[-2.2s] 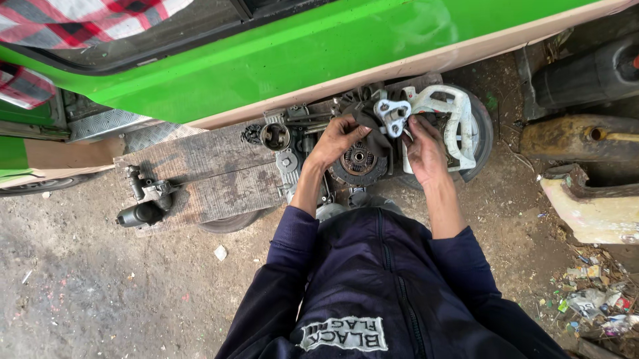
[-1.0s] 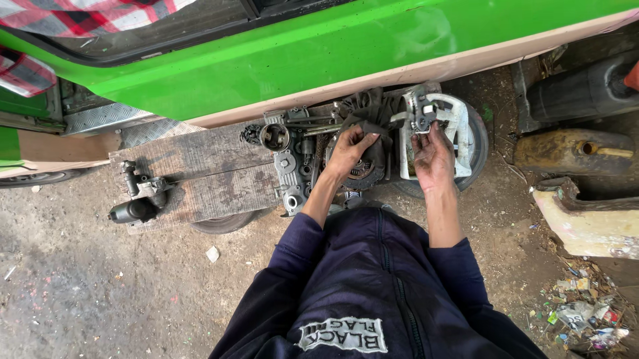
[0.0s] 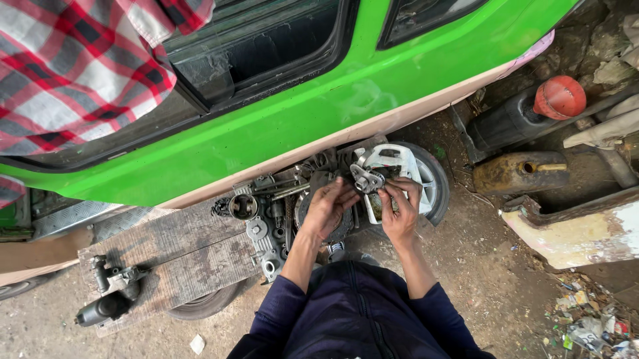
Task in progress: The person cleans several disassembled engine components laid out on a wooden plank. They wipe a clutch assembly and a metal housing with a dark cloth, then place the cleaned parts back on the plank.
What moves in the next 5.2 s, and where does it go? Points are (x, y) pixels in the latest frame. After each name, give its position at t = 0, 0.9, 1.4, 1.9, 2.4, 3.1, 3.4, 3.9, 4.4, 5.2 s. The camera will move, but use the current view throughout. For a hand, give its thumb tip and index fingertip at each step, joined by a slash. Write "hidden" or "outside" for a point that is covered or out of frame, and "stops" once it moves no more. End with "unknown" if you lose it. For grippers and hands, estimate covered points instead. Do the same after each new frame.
small three-lobed metal cover plate: (366, 179) (351, 195) (322, 212) (285, 230) (238, 270) (226, 239) stops
silver metal housing with round bore: (125, 280) (125, 280) (125, 280) (125, 280) (125, 280) (125, 280) (125, 280) (125, 280) (125, 277) (164, 278)
left hand: (336, 181)/(347, 184) (327, 196)/(325, 194) (313, 225)/(310, 221) (270, 250)/(265, 245) (189, 265)/(186, 272) (166, 264)/(170, 262) (178, 248)/(183, 247) (156, 273)/(166, 273) (127, 347)/(138, 340) (91, 329)/(121, 318)
right hand: (378, 192)/(383, 187) (369, 193)/(368, 191) (333, 208)/(331, 207) (283, 225)/(281, 230) (201, 268)/(211, 278) (181, 242)/(177, 245) (190, 239)/(183, 239) (165, 239)/(165, 257) (51, 302)/(84, 291) (103, 298)/(123, 297)

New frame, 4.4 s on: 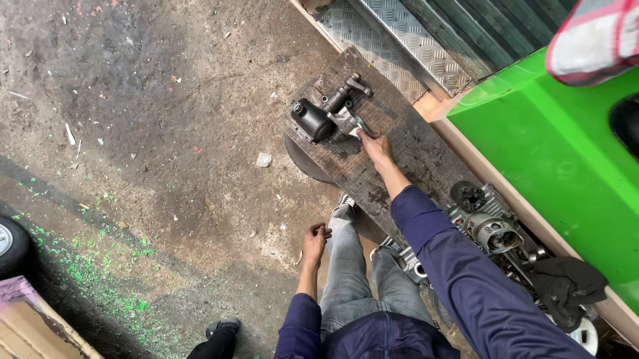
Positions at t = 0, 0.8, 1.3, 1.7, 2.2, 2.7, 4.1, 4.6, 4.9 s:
silver metal housing with round bore: (350, 123) (375, 176) (434, 239) (470, 277) (471, 297) (491, 292) (481, 297) (500, 289) (508, 289)
left hand: (326, 215)/(328, 211) (345, 190)/(353, 196) (446, 251)/(432, 255) (500, 316)/(492, 282) (524, 341)/(499, 342) (558, 354)/(534, 330) outside/(524, 332) (568, 353)/(540, 339) (591, 349)/(551, 333)
right hand: (348, 118)/(361, 135) (390, 195)/(387, 202) (471, 299)/(473, 292) outside outside outside outside outside outside

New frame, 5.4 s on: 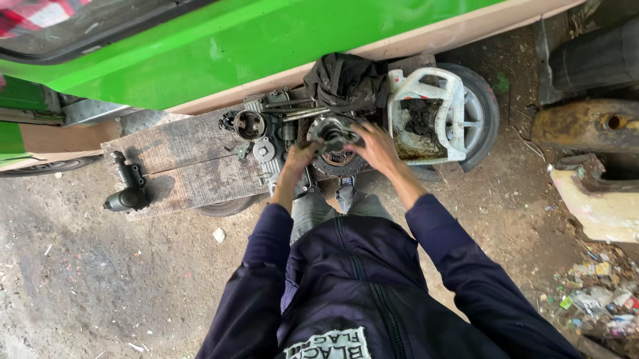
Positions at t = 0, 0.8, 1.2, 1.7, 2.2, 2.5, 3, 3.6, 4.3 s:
silver metal housing with round bore: (333, 136) (339, 149) (343, 154) (330, 143) (314, 140) (309, 140) (302, 140) (295, 130) (292, 132)
thin metal scraper tool: hidden hidden hidden (387, 150) (334, 157) (315, 149) (307, 148) (301, 139) (297, 136)
left hand: (326, 136)/(323, 142) (332, 152)/(321, 146) (334, 158)/(322, 153) (322, 146)/(297, 137) (307, 149)/(295, 135) (303, 151)/(293, 134) (298, 149)/(285, 133) (290, 135)/(281, 127) (292, 134)/(276, 123)
right hand: (338, 146)/(344, 119) (359, 153)/(374, 151) (359, 146)/(363, 148) (383, 146)/(384, 155) (339, 168)/(338, 151) (316, 152)/(311, 133) (310, 150)/(306, 139) (307, 143)/(303, 132) (306, 137)/(297, 130)

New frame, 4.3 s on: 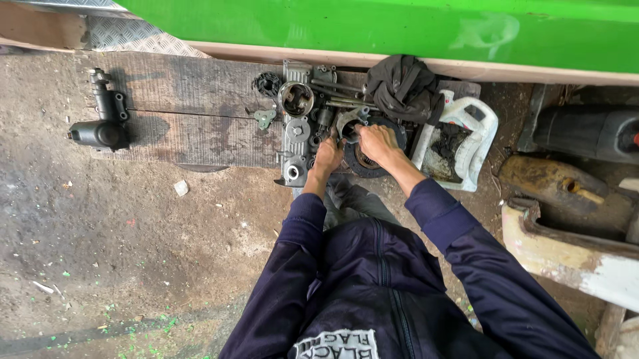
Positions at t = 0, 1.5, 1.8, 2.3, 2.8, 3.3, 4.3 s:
thin metal scraper tool: (354, 133) (361, 132) (359, 131) (360, 132) (369, 130) (362, 127) (378, 137)
right hand: (366, 137)/(354, 125) (383, 141)/(362, 119) (356, 130)/(354, 122) (380, 137)/(360, 120) (373, 123)/(371, 126) (359, 127)/(363, 137) (386, 144)/(391, 140)

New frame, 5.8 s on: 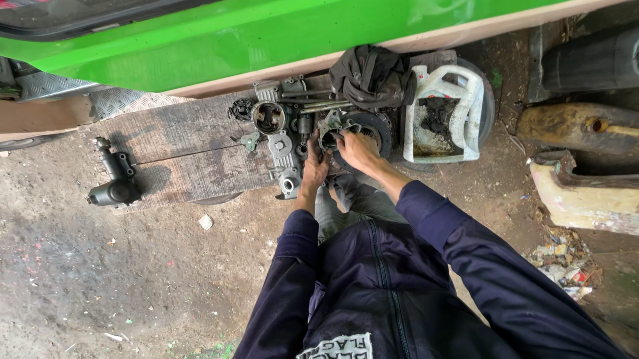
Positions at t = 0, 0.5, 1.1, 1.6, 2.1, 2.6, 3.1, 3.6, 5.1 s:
thin metal scraper tool: (337, 139) (336, 151) (342, 145) (338, 142) (341, 148) (342, 134) (348, 132) (351, 134) (336, 140)
left hand: (333, 147)/(317, 121) (332, 148)/(312, 120) (332, 149)/(316, 120) (335, 144)/(308, 118) (338, 144)/(317, 114) (337, 139)/(321, 111) (337, 133)/(328, 104) (338, 138)/(331, 107) (331, 152)/(329, 122)
right hand: (336, 141)/(340, 135) (340, 157)/(339, 147) (338, 143)/(339, 139) (344, 148)/(335, 131) (339, 154)/(339, 144) (356, 142)/(345, 129) (343, 135)/(348, 133) (345, 140)/(347, 138) (342, 144)/(338, 139)

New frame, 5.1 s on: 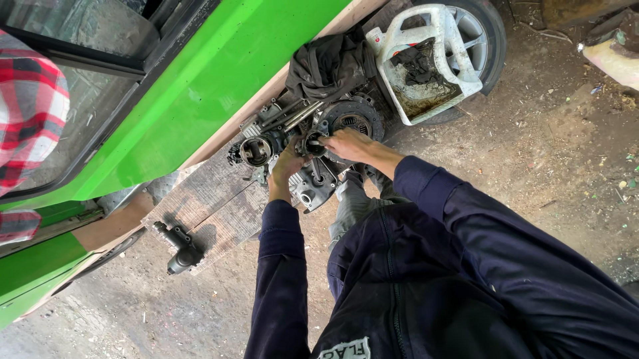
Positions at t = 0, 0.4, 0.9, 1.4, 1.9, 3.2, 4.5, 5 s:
silver metal housing with round bore: (315, 143) (318, 139) (317, 139) (314, 138) (314, 138) (317, 144) (310, 156) (316, 151)
thin metal scraper tool: (318, 143) (327, 142) (326, 136) (322, 136) (321, 138) (345, 144) (320, 162) (329, 163)
left hand: (318, 156)/(306, 129) (320, 151)/(305, 127) (320, 153)/(306, 130) (319, 150)/(306, 129) (318, 151)/(305, 129) (320, 156)/(300, 136) (318, 165)/(291, 141) (323, 162)/(311, 153)
right hand: (325, 145)/(321, 141) (324, 141)/(329, 135) (326, 140)/(328, 136) (325, 137)/(327, 133) (325, 143)/(324, 134) (343, 145)/(348, 140) (321, 164)/(321, 160) (334, 162)/(337, 159)

